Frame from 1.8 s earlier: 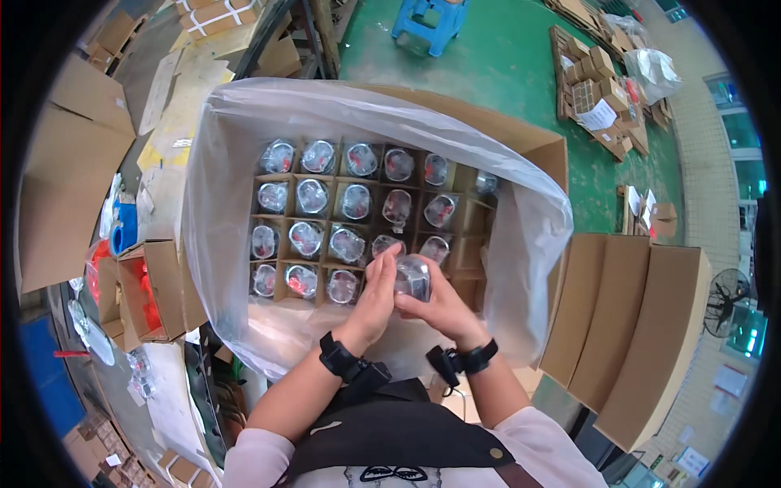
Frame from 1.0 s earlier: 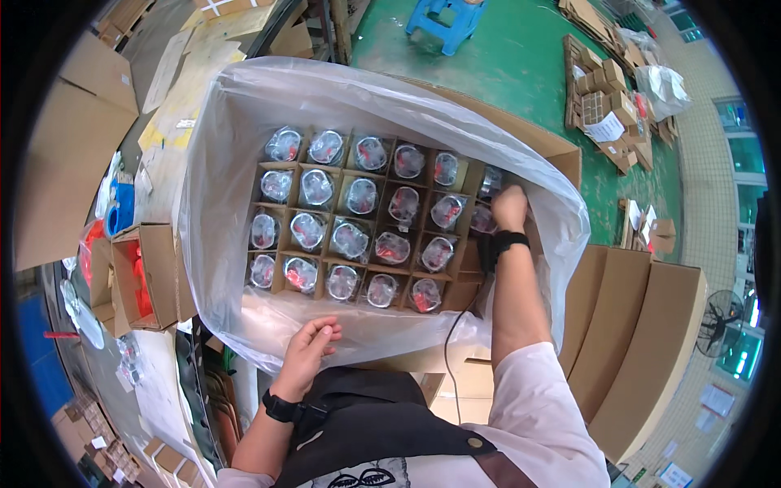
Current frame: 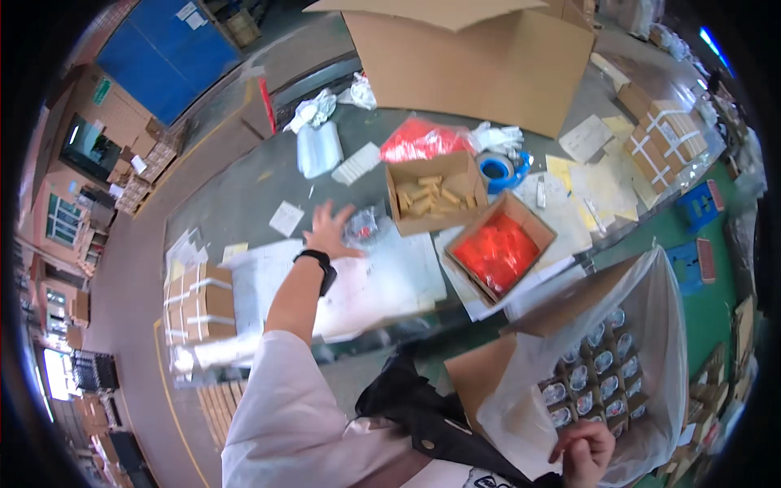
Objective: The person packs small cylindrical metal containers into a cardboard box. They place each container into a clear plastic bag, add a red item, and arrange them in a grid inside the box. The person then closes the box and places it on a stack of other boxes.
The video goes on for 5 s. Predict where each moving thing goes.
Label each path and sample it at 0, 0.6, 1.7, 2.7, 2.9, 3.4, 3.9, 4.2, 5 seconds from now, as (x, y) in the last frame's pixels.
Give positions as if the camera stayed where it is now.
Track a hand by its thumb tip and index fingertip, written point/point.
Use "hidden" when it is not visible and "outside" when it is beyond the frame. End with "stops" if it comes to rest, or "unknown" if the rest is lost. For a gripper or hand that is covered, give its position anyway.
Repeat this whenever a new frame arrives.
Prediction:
bagged metal container: (362, 227) (346, 292) (599, 449) hidden hidden hidden hidden hidden hidden
bagged metal container: (332, 231) (324, 281) (601, 466) hidden hidden hidden hidden hidden hidden
large clear plastic liner bag: (592, 372) (592, 372) (592, 372) (587, 373) (589, 374) (613, 374) (610, 386) (578, 377) (577, 368)
left hand: (359, 258)/(350, 209) (339, 302)/(343, 278) (580, 472)/(585, 447) (513, 383)/(498, 374) (582, 329)/(572, 304) (639, 306)/(642, 276) (634, 314)/(639, 315) (544, 383)/(553, 383) (535, 407)/(552, 389)
right hand: (579, 439)/(571, 438) (351, 300)/(346, 277) (556, 478)/(560, 476) (633, 440)/(630, 434) (597, 437)/(604, 432) (644, 433)/(655, 425) (608, 457)/(623, 451) (587, 438)/(610, 441) (614, 367)/(614, 365)

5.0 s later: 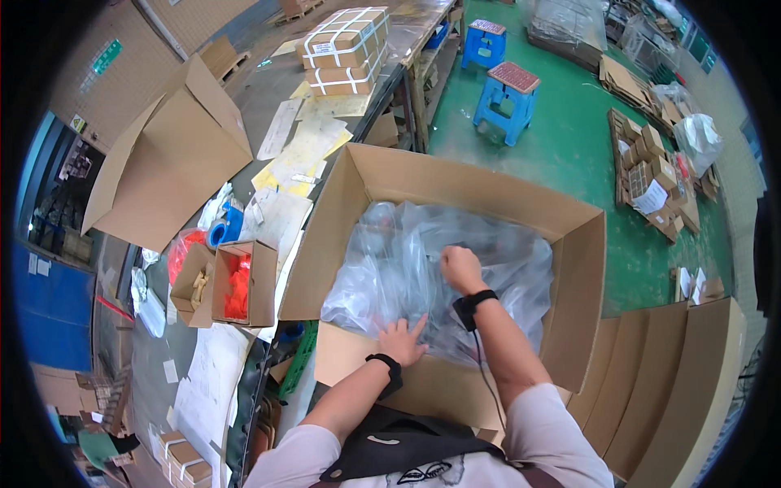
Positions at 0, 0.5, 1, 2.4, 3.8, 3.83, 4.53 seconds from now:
large clear plastic liner bag: (433, 281) (451, 281) (435, 275) (309, 298) hidden hidden hidden
large cardboard box with dividers: (442, 281) (442, 281) (442, 281) (442, 281) (447, 295) (446, 296) (454, 276)
flat cardboard sheet: hidden hidden hidden (485, 322) (454, 281) stops
left hand: (423, 346)/(424, 319) (455, 302)/(454, 277) (439, 347)/(442, 320) (371, 410)/(375, 390) (320, 373)/(316, 371) (316, 373)/(314, 371) (405, 318)/(391, 298)
right hand: (445, 252)/(445, 250) (469, 339)/(469, 339) (473, 343)/(481, 319) (591, 444)/(609, 420) (508, 433)/(508, 438) (513, 436)/(512, 441) (538, 366)/(553, 328)

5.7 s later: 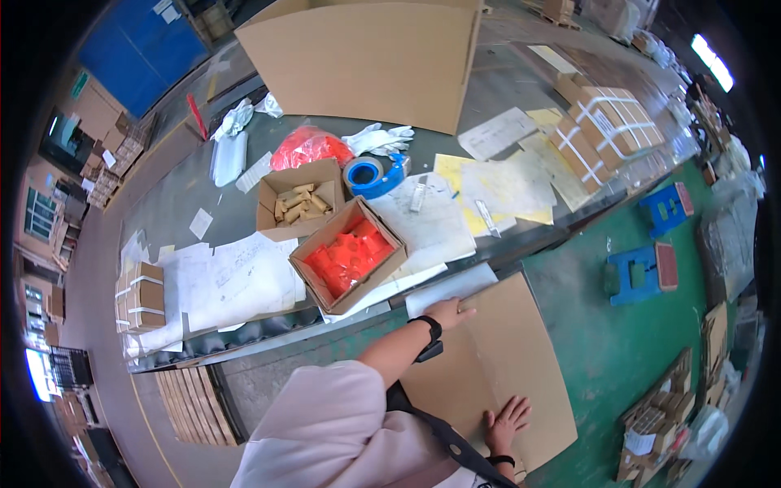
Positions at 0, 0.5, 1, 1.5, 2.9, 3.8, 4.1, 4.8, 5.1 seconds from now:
large clear plastic liner bag: (430, 397) (430, 397) (430, 397) (430, 397) (430, 397) (430, 397) (430, 397) (509, 444) (495, 403)
large cardboard box with dividers: (488, 372) (488, 366) (482, 370) (479, 340) (490, 405) (511, 455) (481, 396) (501, 403) (501, 403)
flat cardboard sheet: (488, 386) (488, 386) (488, 386) (488, 386) (488, 386) (502, 389) (536, 244) (489, 66) (489, 66)
left hand: (471, 315)/(458, 298) (468, 332)/(459, 312) (466, 333)/(456, 312) (445, 342)/(443, 348) (379, 375)/(401, 343) (354, 336)/(371, 332) (203, 135)/(240, 131) (409, 319)/(425, 313) (433, 394)/(448, 387)
right hand: (488, 413)/(518, 398) (596, 413)/(593, 410) (609, 450)/(606, 439) (504, 402)/(513, 399) outside outside/(535, 485) outside/(522, 484) (467, 484)/(474, 475) (468, 439)/(486, 423)

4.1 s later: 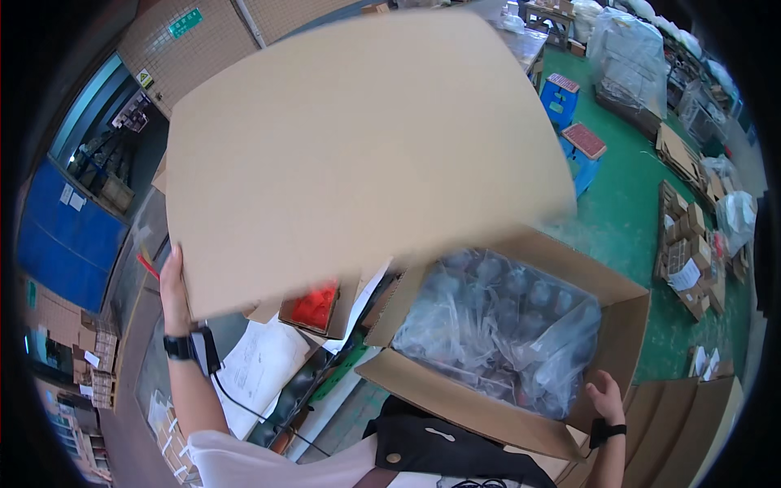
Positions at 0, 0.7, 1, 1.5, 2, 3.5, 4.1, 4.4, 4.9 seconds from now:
large clear plastic liner bag: (498, 332) (508, 330) (498, 329) (504, 308) (514, 335) (483, 307) stops
large cardboard box with dividers: (500, 335) (507, 319) stops
flat cardboard sheet: (360, 159) (263, 110) stops
small cardboard box for brown packets: (263, 274) (263, 274) (263, 274) (263, 274) (263, 274) (274, 289) (268, 296) stops
bunch of small brown packets: (272, 273) (272, 273) (272, 273) (272, 273) (272, 273) (272, 273) (300, 288) (302, 286) (248, 279)
left hand: (176, 242)/(197, 233) (380, 297)/(390, 287) (459, 358)/(467, 346) (482, 301)/(484, 281) (357, 362)/(360, 368) (294, 324)/(284, 288) (295, 323)/(295, 298) (290, 322)/(292, 301) (290, 307)/(293, 297)
right hand: (588, 387)/(599, 372) (541, 400)/(543, 390) (519, 374)/(523, 352) (516, 343)/(529, 317) (641, 412)/(641, 414) (379, 395)/(386, 369) (305, 308)/(305, 291) (310, 308)/(307, 298) (254, 299)/(259, 287)

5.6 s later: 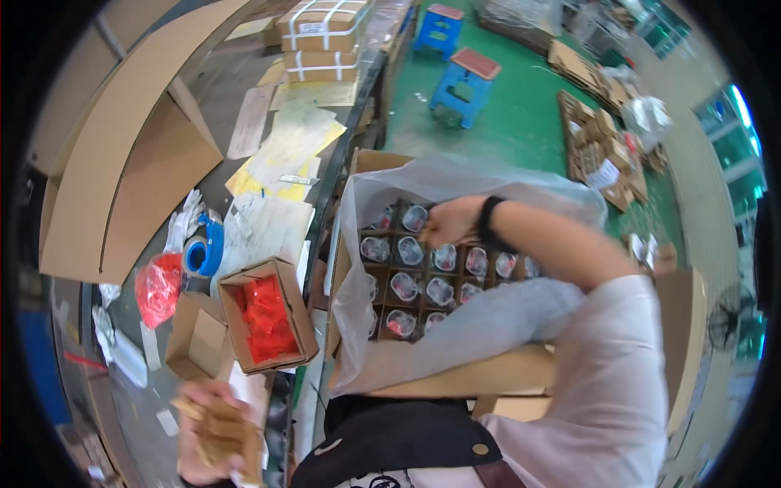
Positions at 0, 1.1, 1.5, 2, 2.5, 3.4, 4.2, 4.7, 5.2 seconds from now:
large clear plastic liner bag: (451, 281) (451, 281) (451, 281) (451, 281) (451, 281) (460, 296) hidden hidden (368, 279)
large cardboard box with dividers: (445, 281) (445, 281) (445, 281) (445, 281) (445, 281) (455, 281) hidden hidden outside
small cardboard box for brown packets: (200, 338) (200, 338) (200, 338) (200, 338) (200, 338) (200, 338) (198, 341) outside outside
bunch of small brown packets: (427, 232) (383, 212) (383, 212) (383, 212) (383, 212) (383, 212) hidden hidden hidden
bunch of small brown packets: (220, 433) (391, 283) (402, 301) (407, 304) (450, 284) (478, 241) hidden hidden hidden
left hand: (245, 460)/(203, 390) (388, 279)/(392, 276) (409, 312)/(396, 291) (421, 305)/(409, 294) (464, 286)/(450, 273) (459, 407)/(478, 397) outside outside outside
right hand: (435, 247)/(450, 246) (435, 272)/(425, 251) (400, 237)/(402, 214) (442, 232)/(443, 219) (457, 307)/(442, 288) (577, 396)/(569, 362) (221, 393)/(221, 380) outside outside

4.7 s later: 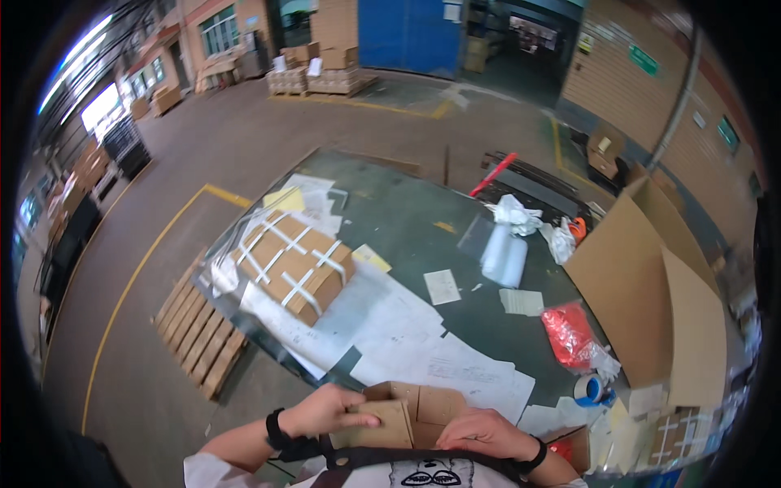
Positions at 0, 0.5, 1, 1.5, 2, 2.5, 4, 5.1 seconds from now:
small cardboard box for brown packets: (409, 417) (409, 406) (407, 398) (395, 378) (394, 338) (444, 275) hidden hidden
left hand: (375, 427)/(359, 417) (392, 407)/(390, 405) (387, 392)/(394, 388) (367, 356)/(376, 355) (395, 348)/(398, 349) (387, 230)/(382, 220) (241, 269)/(220, 267) (248, 276)/(252, 286)
right hand: (447, 445)/(449, 447) (412, 414)/(432, 411) (509, 372)/(518, 364) (458, 368)/(475, 381) (407, 365)/(440, 349) (515, 295)/(509, 282) (357, 302)/(364, 293) (329, 281)/(328, 302)

